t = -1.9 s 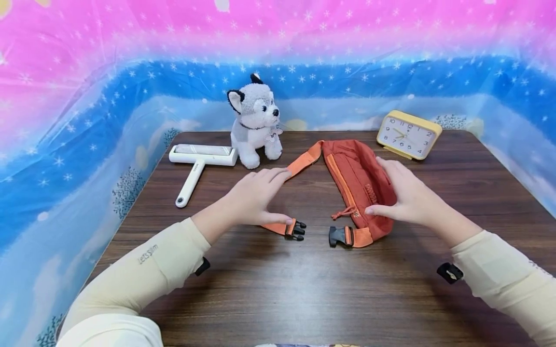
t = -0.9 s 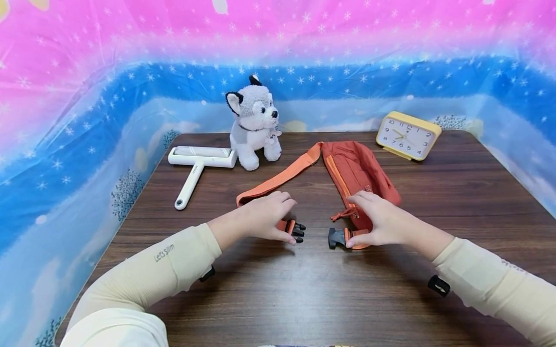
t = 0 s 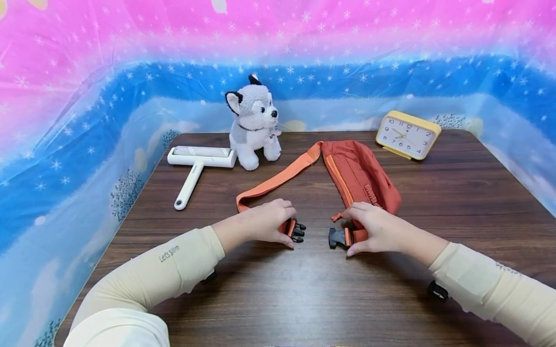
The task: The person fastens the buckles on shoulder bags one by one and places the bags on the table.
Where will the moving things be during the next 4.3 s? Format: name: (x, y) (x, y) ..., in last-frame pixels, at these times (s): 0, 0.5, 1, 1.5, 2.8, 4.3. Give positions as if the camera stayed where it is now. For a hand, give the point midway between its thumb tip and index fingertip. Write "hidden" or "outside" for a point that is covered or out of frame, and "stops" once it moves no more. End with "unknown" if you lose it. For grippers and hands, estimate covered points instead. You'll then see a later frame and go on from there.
left hand: (289, 229) (288, 231) (287, 231) (286, 231) (284, 219) (285, 214)

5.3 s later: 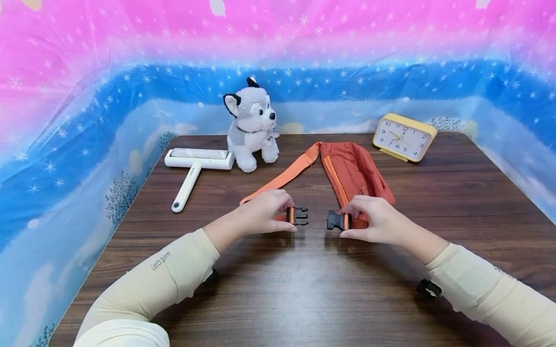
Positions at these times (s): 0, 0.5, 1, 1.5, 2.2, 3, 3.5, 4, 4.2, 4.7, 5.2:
left hand: (289, 217) (293, 219) (295, 220) (297, 220) (300, 221) stops

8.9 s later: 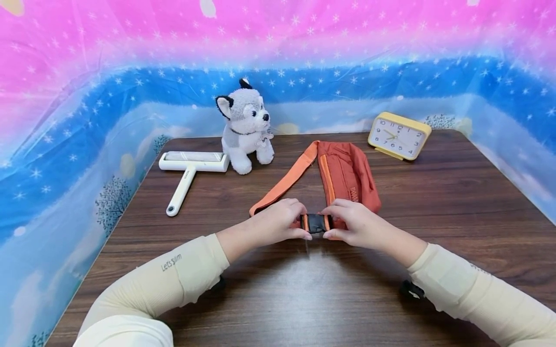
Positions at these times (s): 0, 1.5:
left hand: (301, 225) (296, 238)
right hand: (315, 224) (311, 240)

